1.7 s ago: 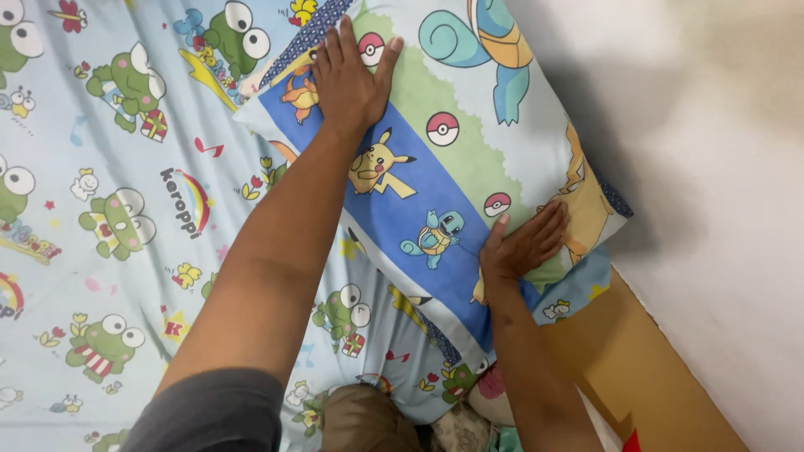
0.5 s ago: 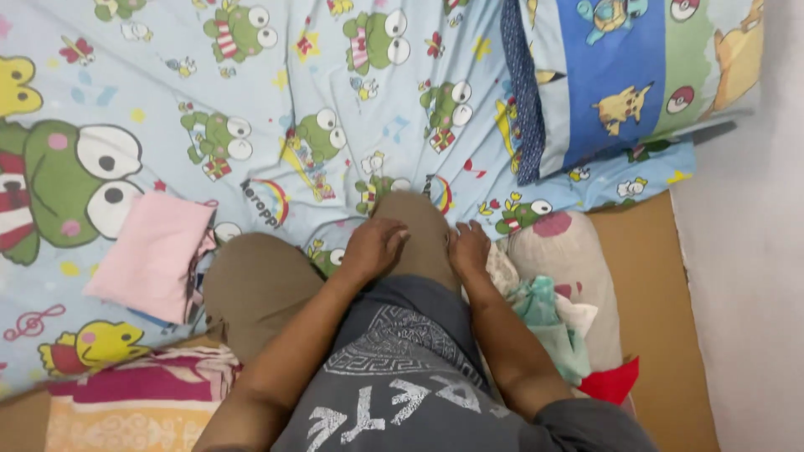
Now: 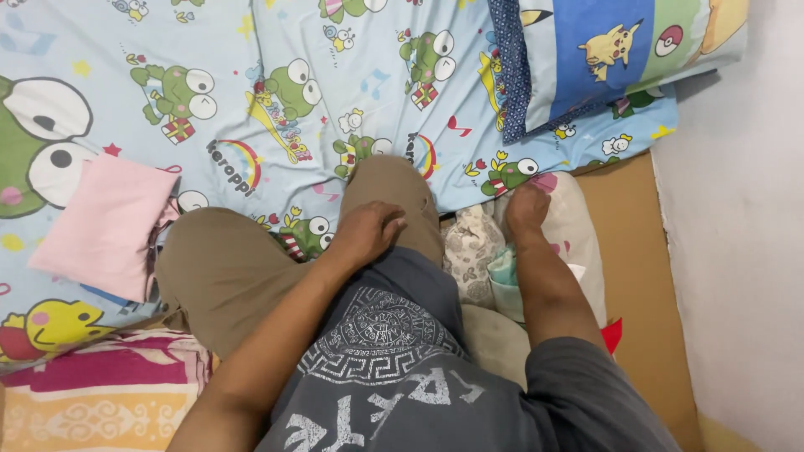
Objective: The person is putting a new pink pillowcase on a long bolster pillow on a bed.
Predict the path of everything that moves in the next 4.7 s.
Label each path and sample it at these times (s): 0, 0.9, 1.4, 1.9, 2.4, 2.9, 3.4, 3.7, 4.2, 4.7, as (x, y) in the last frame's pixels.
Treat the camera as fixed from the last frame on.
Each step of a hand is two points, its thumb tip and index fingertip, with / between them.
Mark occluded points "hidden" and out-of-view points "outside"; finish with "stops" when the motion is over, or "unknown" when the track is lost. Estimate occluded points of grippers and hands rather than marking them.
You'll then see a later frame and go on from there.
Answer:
long beige bolster pillow: (563, 239) (415, 130) (177, 214) (162, 229) (254, 146) (275, 116) (255, 141) (267, 141) (269, 138) (201, 147)
white bolster cover with pink flowers: (563, 239) (390, 104) (119, 218) (144, 234) (216, 152) (405, 308) stops
pink pillowcase: (107, 226) (107, 226) (107, 226) (107, 226) (107, 226) (107, 226) (107, 226) (107, 226) (129, 224) (192, 118)
light blue cloth: (113, 298) (113, 298) (113, 298) (113, 298) (113, 298) (113, 298) (113, 298) (113, 298) (110, 249) (106, 178)
left hand: (401, 222)/(400, 213) (409, 179)/(360, 127) (43, 206)/(28, 208) (85, 275)/(20, 253) (246, 216)/(207, 174) (141, 163)/(147, 171) (220, 159)/(175, 132) (152, 186)/(105, 195) (116, 240)/(112, 240) (241, 207)/(213, 185)
right hand: (519, 194)/(521, 193) (404, 149)/(402, 135) (332, 244)/(311, 154) (293, 236)/(284, 193) (374, 139)/(397, 97) (491, 86)/(496, 91) (253, 151)/(244, 104) (291, 149)/(304, 108) (294, 148)/(310, 108) (266, 124)/(255, 130)

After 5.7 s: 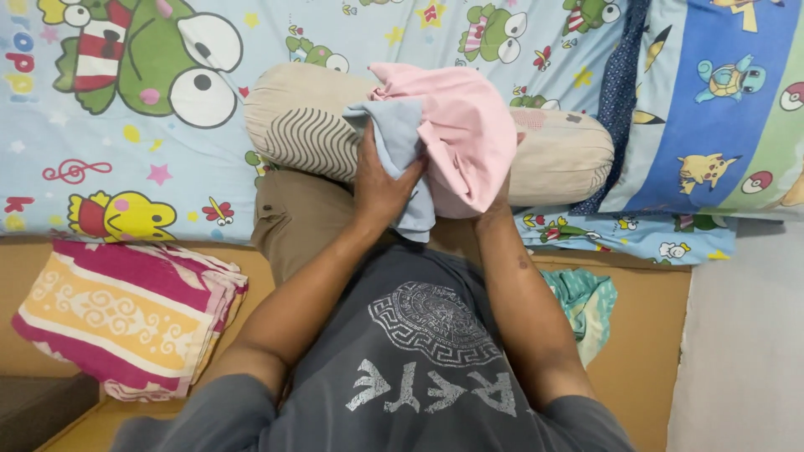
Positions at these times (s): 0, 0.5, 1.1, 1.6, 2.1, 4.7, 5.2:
pink pillowcase: (459, 132) (464, 140) (486, 108) (493, 143) (515, 151) (593, 98) (634, 15)
light blue cloth: (396, 151) (371, 143) (463, 168) (570, 243) (589, 261) stops
left hand: (421, 163)/(374, 115) (359, 147)/(346, 110) (440, 163)/(453, 155) (471, 156)/(422, 108) (504, 214)/(511, 202) outside (287, 17)/outside
right hand: (429, 129)/(411, 104) (492, 143)/(493, 144) (489, 152)/(488, 139) (606, 218)/(610, 214) (551, 190)/(542, 202) (760, 109)/(747, 22) (760, 74)/(757, 39)

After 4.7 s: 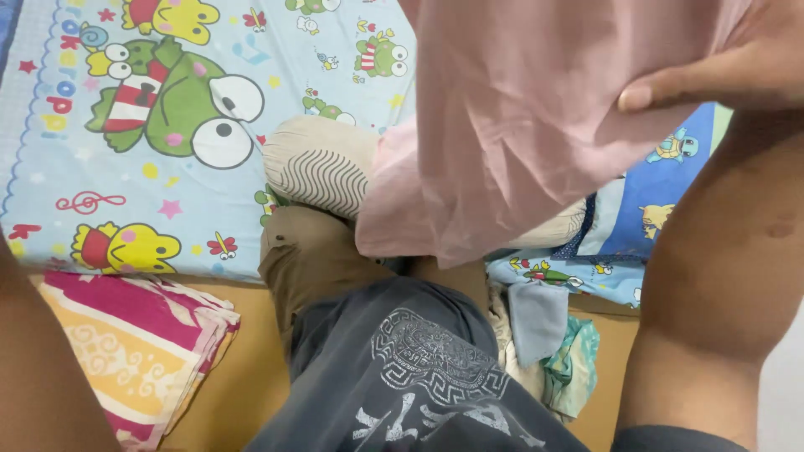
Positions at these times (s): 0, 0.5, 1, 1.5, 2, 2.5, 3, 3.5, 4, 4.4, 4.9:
long beige bolster pillow: (333, 166) (333, 166) (333, 166) (333, 166) (333, 166) (333, 166) (333, 166) (333, 166) (333, 166) (440, 182) (438, 183)
pink pillowcase: (528, 126) (556, 77) (398, 110) (340, 90) (344, 96) (351, 109) (349, 95) (359, 115) (338, 48) (326, 77) (274, 82)
left hand: (336, 42)/outside (296, 68)/(269, 18) (403, 169)/(412, 154) (309, 128)/(314, 122) (300, 161)/(305, 150) (363, 158)/(359, 163) (386, 166)/(347, 122) (323, 153)/(320, 126) (278, 63)/(272, 40) (272, 105)/(268, 104) (164, 73)/(154, 82)
right hand: (624, 111)/(608, 59) (653, 122)/(645, 98) (434, 187)/(434, 176) (466, 183)/(471, 179) (412, 165)/(420, 160) (407, 174)/(409, 144) (391, 140)/(393, 132) (450, 129)/(448, 121) (395, 65)/(408, 25) (392, 215)/(391, 163) (453, 208)/(453, 198)

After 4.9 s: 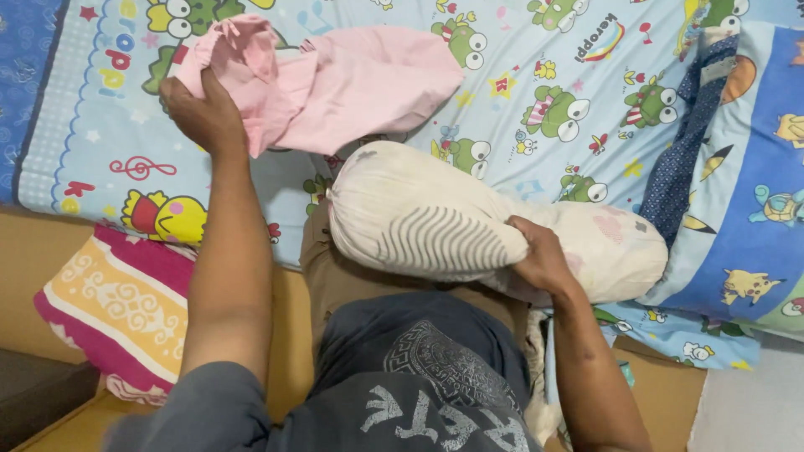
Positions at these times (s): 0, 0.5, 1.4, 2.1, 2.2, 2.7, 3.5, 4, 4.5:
long beige bolster pillow: (490, 226) (494, 242) (466, 257) (432, 261) (427, 264) (392, 283) (395, 243) (455, 222) (430, 247)
pink pillowcase: (327, 85) (388, 90) (378, 104) (358, 93) (352, 88) (343, 90) (349, 90) (379, 82) (359, 65)
left hand: (214, 68)/(202, 76) (384, 154)/(390, 151) (398, 177)/(401, 171) (319, 166)/(302, 131) (307, 156)/(290, 118) (306, 179)/(308, 155) (306, 185)/(298, 176) (386, 199)/(377, 180) (367, 100)/(361, 102)
right hand: (500, 249)/(502, 238) (514, 254)/(525, 248) (443, 263)/(455, 232) (426, 274)/(428, 244) (408, 282)/(409, 251) (342, 179)/(344, 111) (389, 129)/(386, 141) (518, 104)/(517, 102) (499, 123)/(500, 121)

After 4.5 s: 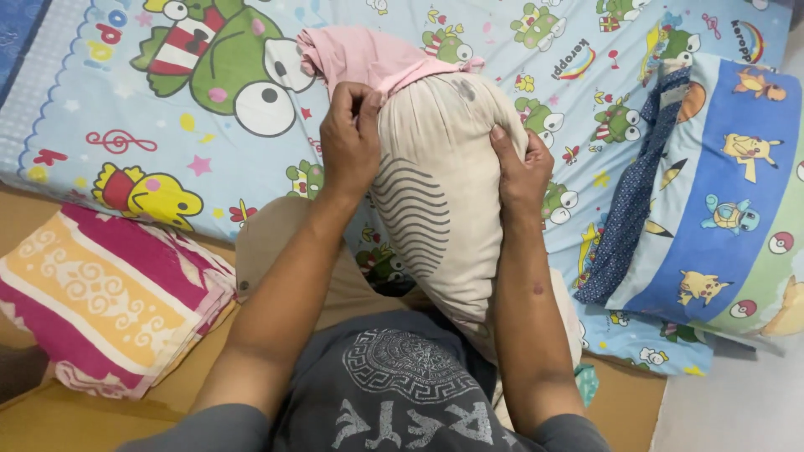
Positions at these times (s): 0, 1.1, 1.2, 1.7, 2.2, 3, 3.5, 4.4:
long beige bolster pillow: (452, 220) (429, 243) (439, 240) (458, 235) (486, 222) (463, 248) (445, 247) (457, 260)
pink pillowcase: (371, 63) (374, 88) (381, 88) (401, 111) (434, 93) (410, 125) (375, 127) (389, 136)
left hand: (376, 97)/(369, 98) (341, 117)/(345, 104) (343, 125)/(338, 119) (396, 169)/(375, 151) (405, 177)/(402, 175) (432, 219)/(427, 192) (403, 203)/(380, 188) (457, 211)/(463, 207)
right hand: (497, 129)/(497, 128) (435, 169)/(442, 158) (460, 160)/(467, 152) (490, 158)/(494, 143) (561, 150)/(566, 138) (490, 149)/(501, 142) (452, 220)/(473, 220) (444, 215)/(451, 211)

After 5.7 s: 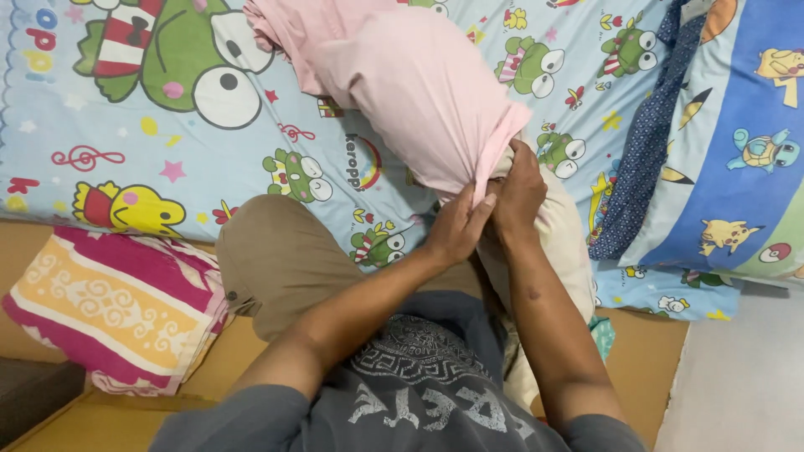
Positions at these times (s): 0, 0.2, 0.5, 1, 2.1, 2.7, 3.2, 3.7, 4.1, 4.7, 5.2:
long beige bolster pillow: (490, 169) (469, 182) (453, 193) (446, 219) (455, 228) (473, 221) (480, 222) (476, 199) (468, 206) (470, 210) (464, 213)
pink pillowcase: (408, 88) (375, 95) (376, 100) (361, 101) (411, 175) (415, 137) (419, 136) (419, 108) (385, 115) (401, 130) (399, 129)
left hand: (476, 191)/(479, 183) (438, 194)/(429, 191) (398, 222)/(390, 210) (429, 173)/(426, 161) (264, 60)/(295, 61) (414, 175)/(407, 164) (445, 232)/(441, 215) (435, 197)/(442, 191) (454, 207)/(427, 168) (494, 197)/(498, 185) (391, 171)/(373, 172)
right hand: (492, 172)/(510, 140) (451, 195)/(460, 157) (480, 154)/(503, 148) (458, 221)/(470, 196) (565, 266)/(551, 253) (516, 199)/(495, 167) (503, 205)/(517, 188) (515, 174)/(517, 172) (474, 180)/(486, 162) (486, 209)/(492, 207) (513, 170)/(523, 157)

